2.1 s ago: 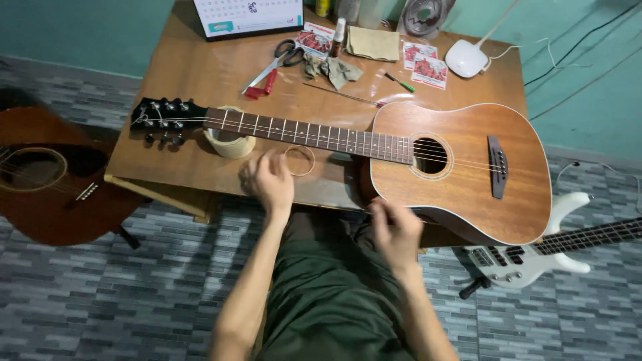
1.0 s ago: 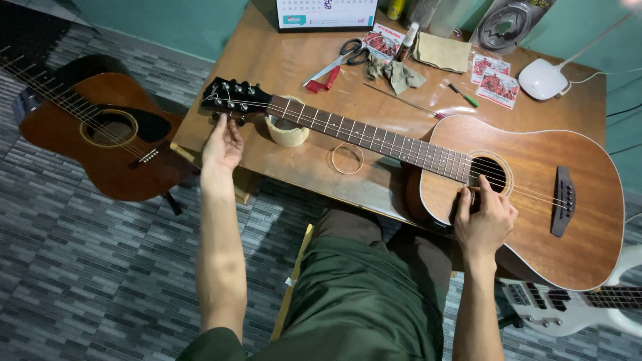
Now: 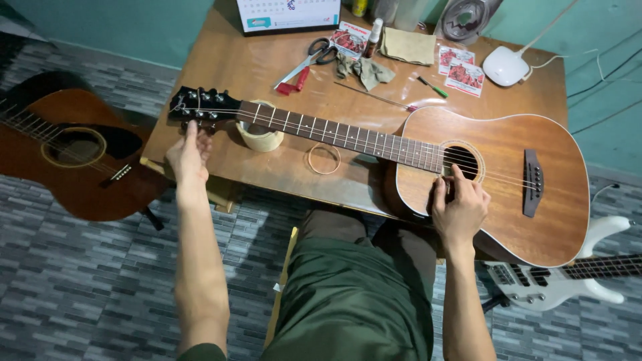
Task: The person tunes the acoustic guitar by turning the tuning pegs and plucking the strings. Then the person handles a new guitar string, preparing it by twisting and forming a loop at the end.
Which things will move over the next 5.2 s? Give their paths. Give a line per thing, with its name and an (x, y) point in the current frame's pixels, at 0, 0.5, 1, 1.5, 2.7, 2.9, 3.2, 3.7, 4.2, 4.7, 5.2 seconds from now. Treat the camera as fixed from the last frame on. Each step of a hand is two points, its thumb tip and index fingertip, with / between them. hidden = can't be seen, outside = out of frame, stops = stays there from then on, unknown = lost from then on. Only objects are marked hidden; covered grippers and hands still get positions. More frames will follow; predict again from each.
left hand: (193, 121)/(200, 132) (197, 125)/(201, 135) (195, 127)/(197, 132) (208, 129)/(201, 128) (206, 131)/(199, 132) (199, 134)/(198, 135) (203, 136)/(197, 130) (195, 125)/(208, 133) (205, 127)/(197, 127) (206, 134)/(194, 125) (191, 126)/(203, 137)

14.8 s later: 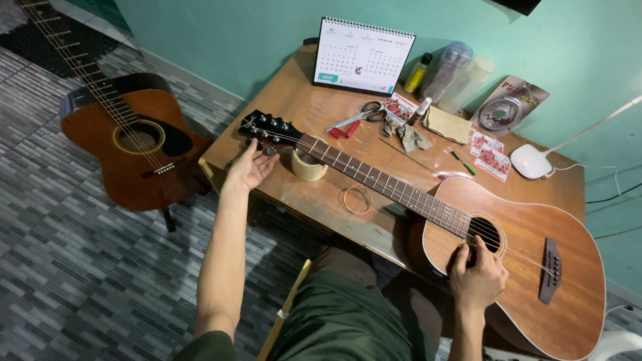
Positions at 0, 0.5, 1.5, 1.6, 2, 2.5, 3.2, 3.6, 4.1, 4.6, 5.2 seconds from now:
long bronze guitar string: (397, 193) (396, 193) (398, 194) (398, 195) (423, 209) (447, 240) (458, 247) (462, 248) (477, 242) (460, 231) (452, 231)
left hand: (257, 139)/(268, 150) (262, 152)/(264, 148) (274, 133)/(277, 131) (282, 134)/(282, 131) (346, 167)/(348, 164) (424, 286)/(422, 286) (450, 293)/(445, 293) (458, 310)/(458, 310) (458, 297)/(454, 304) (468, 340)/(456, 338) (450, 316)/(425, 328)
right hand: (466, 246)/(474, 237) (466, 246)/(476, 237) (467, 245)/(472, 240) (467, 246)/(473, 240) (465, 245)/(471, 240) (424, 294)/(427, 271) (446, 306)/(444, 298) (466, 325)/(462, 316) (468, 303)/(468, 295) (480, 337)/(468, 354) (443, 331)/(447, 321)

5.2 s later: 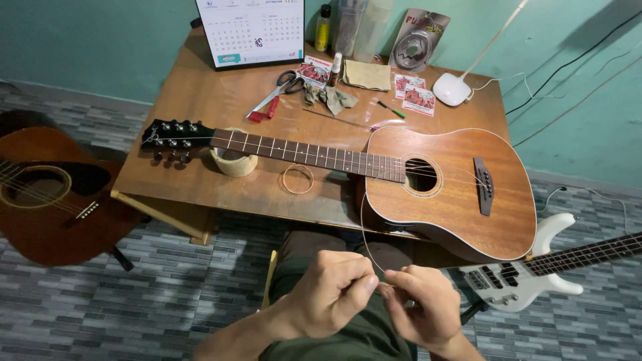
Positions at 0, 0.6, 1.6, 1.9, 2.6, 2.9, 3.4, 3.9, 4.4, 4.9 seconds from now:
long bronze guitar string: (365, 191) (372, 186) (363, 179) (385, 214) (378, 200) (376, 199) (374, 198) (374, 196) (374, 193) (374, 190)
left hand: (374, 278)/(357, 296) (373, 266)/(372, 242) (315, 317)/(299, 322) (227, 331)/(241, 342) (396, 278)/(396, 280) (394, 277)/(395, 277) (389, 270)/(385, 275) (392, 276)/(390, 280) (399, 281)/(398, 285) (399, 302)/(403, 284)
right hand: (383, 288)/(385, 277) (383, 263)/(385, 250) (348, 209)/(345, 200) (345, 246)/(349, 248) (408, 282)/(424, 260) (405, 274)/(403, 272) (407, 274)/(397, 265) (398, 279)/(403, 277) (406, 289)/(421, 300) (409, 291)/(415, 288)

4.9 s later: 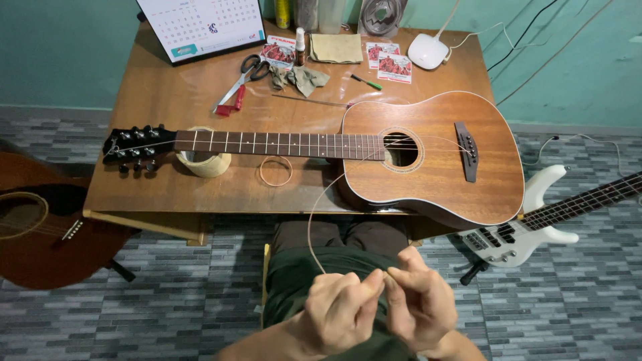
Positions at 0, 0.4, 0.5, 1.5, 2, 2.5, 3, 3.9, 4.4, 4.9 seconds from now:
long bronze guitar string: (339, 178) (351, 198) (350, 198) (346, 196) (346, 198) (365, 205) (370, 208) (391, 213) (388, 214) (401, 213)
left hand: (375, 292)/(378, 274) (372, 285)/(374, 285) (372, 287)/(375, 287) (375, 304)/(373, 303) (376, 311)/(363, 321) (367, 260)/(362, 270) (372, 270)/(361, 280) (371, 259)/(365, 269) (364, 263)/(358, 273) (360, 250)/(356, 265)
right hand: (387, 278)/(393, 274) (390, 280)/(391, 274) (391, 281)/(392, 276) (386, 297)/(387, 284) (396, 327)/(382, 306) (376, 265)/(381, 254) (378, 279)/(386, 268) (381, 266)/(386, 263) (393, 276)/(399, 263) (366, 247)/(360, 245)

